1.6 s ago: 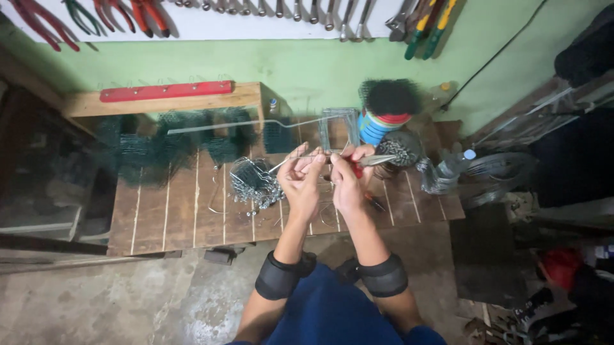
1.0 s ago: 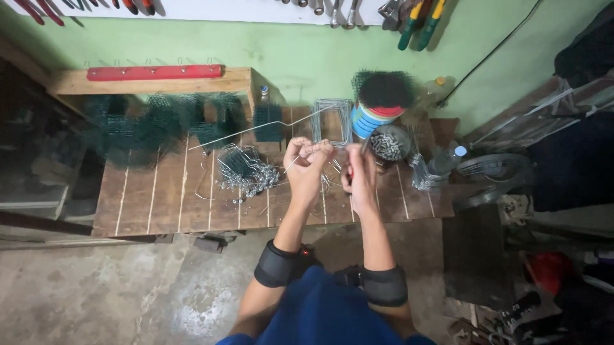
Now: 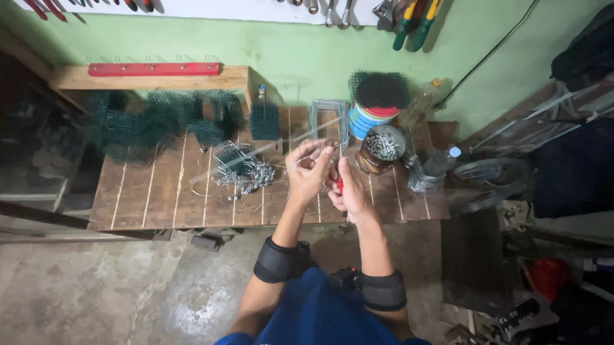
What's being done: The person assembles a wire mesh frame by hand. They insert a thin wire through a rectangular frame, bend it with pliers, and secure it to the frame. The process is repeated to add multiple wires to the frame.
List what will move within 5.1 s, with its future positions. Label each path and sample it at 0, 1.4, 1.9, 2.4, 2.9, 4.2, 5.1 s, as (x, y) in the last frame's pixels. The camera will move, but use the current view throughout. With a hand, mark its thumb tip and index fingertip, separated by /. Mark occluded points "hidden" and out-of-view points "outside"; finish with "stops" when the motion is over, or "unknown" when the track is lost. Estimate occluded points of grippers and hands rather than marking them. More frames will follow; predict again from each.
bent wire frame with mesh: (315, 140) (310, 147) (307, 152) (308, 153) (318, 139) (333, 131) (312, 133)
red-handled pliers: (340, 174) (345, 178) (340, 174) (339, 182) (375, 162) (368, 164) (360, 168)
left hand: (331, 152)/(329, 144) (326, 168)/(321, 151) (323, 165)/(316, 158) (325, 161)/(319, 149) (325, 158)/(318, 137) (336, 163)/(327, 137) (332, 157)/(324, 132)
right hand: (346, 159)/(337, 178) (339, 170)/(338, 166) (336, 172)/(328, 165) (340, 169)/(336, 190) (365, 155)/(362, 164) (368, 147)/(362, 145) (341, 159)/(339, 158)

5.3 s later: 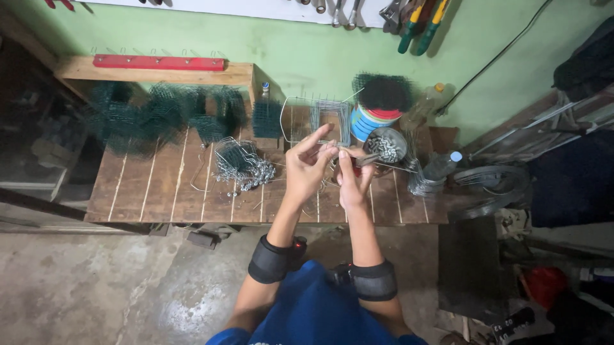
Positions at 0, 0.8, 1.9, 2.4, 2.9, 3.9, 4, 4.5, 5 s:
bent wire frame with mesh: (315, 127) (314, 127) (319, 135) (323, 135) (335, 142) (315, 128) stops
red-handled pliers: (360, 163) (361, 166) (361, 171) (365, 170) (373, 165) (343, 160) stops
left hand: (334, 150)/(327, 125) (331, 153)/(327, 128) (336, 154)/(333, 136) (342, 155)/(340, 137) (351, 161)/(358, 152) (334, 145)/(326, 126) stops
right hand: (343, 154)/(340, 152) (342, 158)/(339, 152) (344, 158)/(345, 152) (348, 156)/(350, 152) (360, 158)/(360, 156) (344, 156)/(338, 152) (344, 154)/(336, 167) (345, 153)/(335, 165) (347, 154)/(340, 144)

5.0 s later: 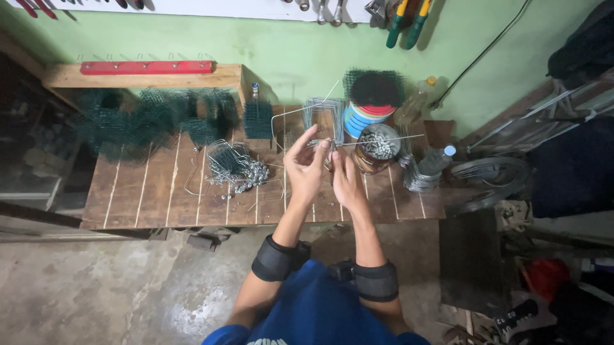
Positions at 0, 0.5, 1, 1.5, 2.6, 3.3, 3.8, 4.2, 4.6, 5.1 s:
bent wire frame with mesh: (305, 126) (309, 130) (307, 131) (318, 133) (303, 129) (301, 126) (314, 132) (317, 134) (315, 132) (287, 127)
red-handled pliers: (336, 159) (337, 158) (337, 158) (352, 160) (335, 159) (343, 163) (350, 163) (352, 167) (346, 168) (326, 162)
left hand: (326, 144)/(317, 126) (329, 145)/(326, 131) (328, 148)/(324, 133) (335, 157)/(330, 133) (325, 148)/(316, 130) (323, 147)/(311, 121) (325, 152)/(321, 129) (326, 157)/(329, 139) (326, 156)/(324, 130) (307, 148)/(288, 121)
right hand: (336, 152)/(330, 143) (339, 153)/(331, 169) (337, 153)/(327, 161) (342, 157)/(349, 149) (333, 154)/(327, 149) (334, 160)/(333, 157) (338, 162)/(345, 150) (338, 165)/(351, 164) (336, 163)/(341, 163) (307, 165)/(320, 143)

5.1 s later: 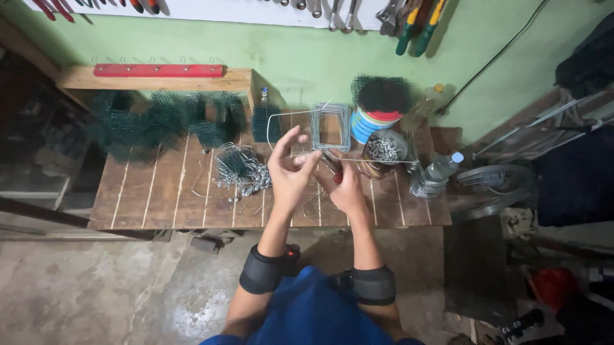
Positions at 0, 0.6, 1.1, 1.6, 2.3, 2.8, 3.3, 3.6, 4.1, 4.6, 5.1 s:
bent wire frame with mesh: (298, 133) (315, 130) (297, 124) (278, 107) (277, 112) (272, 112) (272, 116) (276, 123) (282, 127) stops
red-handled pliers: (334, 169) (351, 159) (332, 158) (308, 154) (280, 154) (276, 158) (277, 162) (273, 169) (289, 157) (286, 159) (294, 159)
left hand: (317, 155)/(299, 128) (301, 158)/(300, 131) (278, 149)/(278, 130) (267, 140)/(266, 120) (264, 142)/(261, 119) (260, 142)/(257, 120) (260, 141)/(256, 124) (253, 146)/(254, 131) (262, 156)/(263, 129) stops
right hand: (316, 172)/(329, 150) (353, 144)/(344, 143) (330, 143)/(322, 139) (295, 143)/(292, 138) (275, 150)/(273, 155) (276, 152)/(272, 168) (281, 153)/(274, 171) (277, 152)/(270, 171) (270, 155)/(283, 142) (269, 158)/(282, 150) (276, 147)/(287, 144)

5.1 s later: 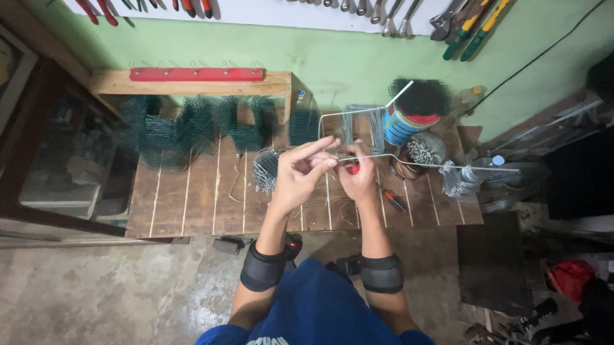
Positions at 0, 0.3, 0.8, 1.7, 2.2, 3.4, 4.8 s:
bent wire frame with mesh: (353, 135) (349, 131) (350, 132) (344, 130) (344, 132) (311, 113) (318, 127)
red-handled pliers: (351, 167) (362, 170) (355, 169) (346, 163) (345, 166) (335, 166) (363, 166)
left hand: (332, 163)/(331, 137) (331, 161)/(328, 136) (329, 161)/(328, 137) (327, 162)/(323, 137) (326, 164)/(323, 139) (311, 146)/(301, 127) (322, 153)/(311, 129)
right hand: (335, 155)/(342, 151) (345, 164)/(342, 155) (338, 160)/(338, 156) (339, 160)/(340, 152) (335, 165)/(340, 157) (328, 162)/(321, 166) (349, 155)/(345, 152)

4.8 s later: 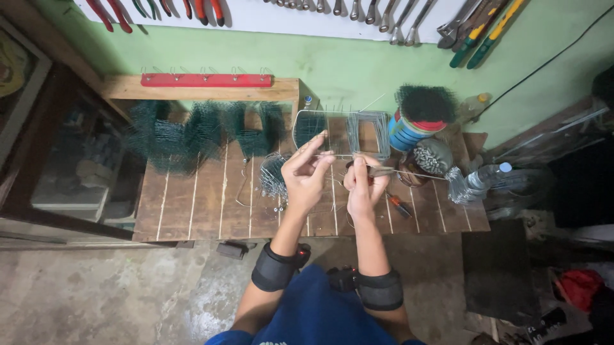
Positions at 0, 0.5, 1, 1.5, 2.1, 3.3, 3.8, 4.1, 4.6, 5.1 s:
bent wire frame with mesh: (328, 133) (332, 135) (340, 131) (363, 132) (403, 150) (428, 160) (426, 160) (416, 162) (418, 157) (429, 159)
red-handled pliers: (372, 172) (360, 178) (351, 172) (368, 173) (387, 186) (439, 177) (438, 178) (430, 185) (440, 186) (447, 172)
left hand: (331, 159)/(322, 135) (332, 158)/(333, 138) (344, 155)/(344, 136) (367, 156)/(366, 137) (390, 172)/(406, 155) (425, 186)/(423, 158) (429, 185)/(422, 156) (422, 181)/(418, 162) (424, 182)/(414, 155) (429, 185)/(424, 157)
right hand: (359, 161)/(355, 158) (350, 166)/(346, 162) (354, 167)/(344, 172) (374, 164)/(359, 164) (396, 166)/(384, 183) (432, 185)/(429, 169) (434, 181)/(432, 168) (429, 182)/(419, 170) (428, 183)/(432, 172) (435, 187)/(443, 169)

